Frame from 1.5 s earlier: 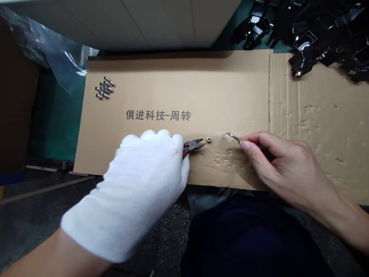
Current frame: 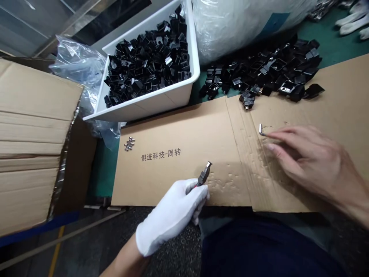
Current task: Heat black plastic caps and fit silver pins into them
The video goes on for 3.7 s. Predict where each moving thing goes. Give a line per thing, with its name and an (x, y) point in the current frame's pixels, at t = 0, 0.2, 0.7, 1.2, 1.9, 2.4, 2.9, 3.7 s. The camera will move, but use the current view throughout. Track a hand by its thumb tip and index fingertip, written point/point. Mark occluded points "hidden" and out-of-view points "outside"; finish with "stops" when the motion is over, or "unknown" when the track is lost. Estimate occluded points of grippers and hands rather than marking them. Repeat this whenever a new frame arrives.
red-handled cutting pliers: (203, 176) (210, 184) (212, 190) (213, 189) (206, 188) (210, 195) (210, 192) (212, 195)
L-shaped metal hex key: (271, 135) (286, 135) stops
small silver pin: (209, 163) (217, 168) (222, 177) (223, 176) (209, 172) (217, 179) (220, 183) (224, 186)
left hand: (207, 189)/(202, 207) (215, 193)/(208, 212) (210, 200)/(212, 207) (211, 198)/(212, 202) (215, 197)/(213, 215) (211, 204)/(209, 216) (204, 201)/(203, 206) (206, 202)/(202, 208)
right hand: (270, 148)/(264, 138) (243, 174)/(238, 175) (229, 184)/(226, 187) (228, 183)/(227, 188) (229, 184)/(228, 187) (224, 190)/(216, 183) (227, 185)/(224, 192) (231, 189)/(229, 194)

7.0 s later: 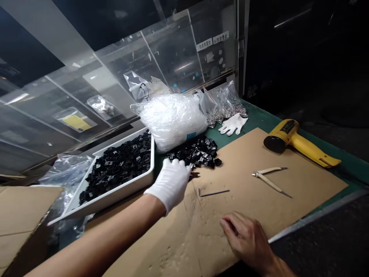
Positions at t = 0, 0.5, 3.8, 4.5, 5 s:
red-handled cutting pliers: (192, 175) hidden (144, 251) (146, 237) (148, 238)
black plastic cap with silver pin: hidden hidden (150, 232) (150, 223) (153, 223)
yellow heat gun: (285, 133) (285, 133) (220, 219) (208, 214) (205, 213)
left hand: (180, 181)/(185, 177) (194, 162)/(194, 161) (143, 259)/(153, 246) (143, 247)/(158, 241) (146, 246)/(159, 238)
right hand: (226, 221)/(223, 227) (228, 222)/(225, 227) (238, 244)/(229, 243) (225, 240)/(219, 244) (221, 238)/(217, 242)

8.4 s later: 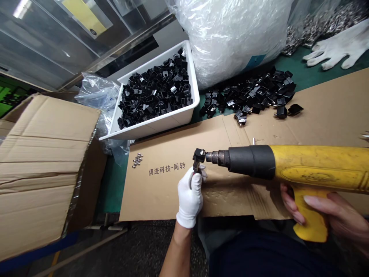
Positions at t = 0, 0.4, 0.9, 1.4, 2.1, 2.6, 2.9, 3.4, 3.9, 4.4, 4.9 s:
red-handled cutting pliers: (196, 168) (196, 167) (196, 168) (193, 173) (193, 177) (193, 177) (194, 177) (195, 178) (196, 178) (197, 178) (193, 178)
black plastic cap with silver pin: (200, 155) (200, 155) (200, 155) (197, 163) (198, 170) (199, 170) (200, 171) (201, 171) (203, 171) (205, 171) (201, 171)
left hand: (196, 174)/(205, 170) (196, 175)/(205, 171) (196, 175)/(205, 170) (187, 177)/(206, 177) (184, 176)/(205, 193) (184, 176)/(207, 194) (186, 176)/(208, 194) (186, 177)/(209, 196) (187, 177)/(208, 196) (188, 176)/(209, 196) (184, 176)/(203, 195)
right hand: (306, 197)/(285, 193) (305, 197)/(284, 193) (305, 197)/(284, 193) (306, 195)/(284, 193) (307, 198)/(283, 197) (308, 198)/(284, 197) (310, 196)/(285, 194) (311, 198)/(285, 197) (311, 195)/(287, 194) (314, 195)/(289, 194) (318, 197)/(292, 196)

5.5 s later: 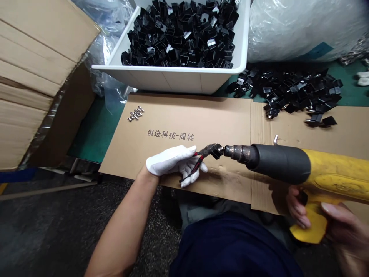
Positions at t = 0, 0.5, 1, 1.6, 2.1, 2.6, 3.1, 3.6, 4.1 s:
black plastic cap with silver pin: (218, 151) (217, 152) (217, 152) (218, 152) (217, 153) (217, 153) (217, 152) (216, 149) (211, 135)
yellow heat gun: (327, 174) (327, 173) (328, 173) (328, 173) (329, 173) (329, 173) (328, 173) (327, 173) (335, 171)
left hand: (198, 148)/(206, 172) (197, 149)/(207, 173) (197, 150)/(206, 173) (198, 148)/(207, 173) (198, 151)/(208, 173) (197, 148)/(207, 173) (197, 149)/(206, 173) (197, 148)/(207, 171) (209, 155)/(204, 148)

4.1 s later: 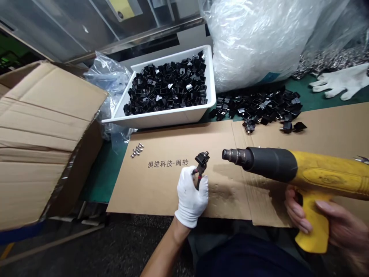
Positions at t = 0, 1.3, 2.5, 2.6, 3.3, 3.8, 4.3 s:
red-handled cutting pliers: (199, 171) (204, 177) (205, 176) (201, 178) (199, 193) (197, 177) (200, 177)
black plastic cap with silver pin: (202, 158) (213, 169) (214, 169) (209, 169) (206, 188) (205, 173) (210, 173)
left hand: (204, 177)/(198, 171) (207, 176)/(201, 172) (207, 175)/(202, 174) (205, 174)/(198, 177) (204, 186)/(209, 189) (198, 175)/(199, 182) (199, 176)/(199, 181)
right hand: (317, 201)/(291, 197) (317, 204)/(292, 200) (317, 204)/(293, 201) (318, 204)/(292, 200) (319, 204)/(294, 201) (321, 209)/(295, 204) (319, 208)/(293, 204)

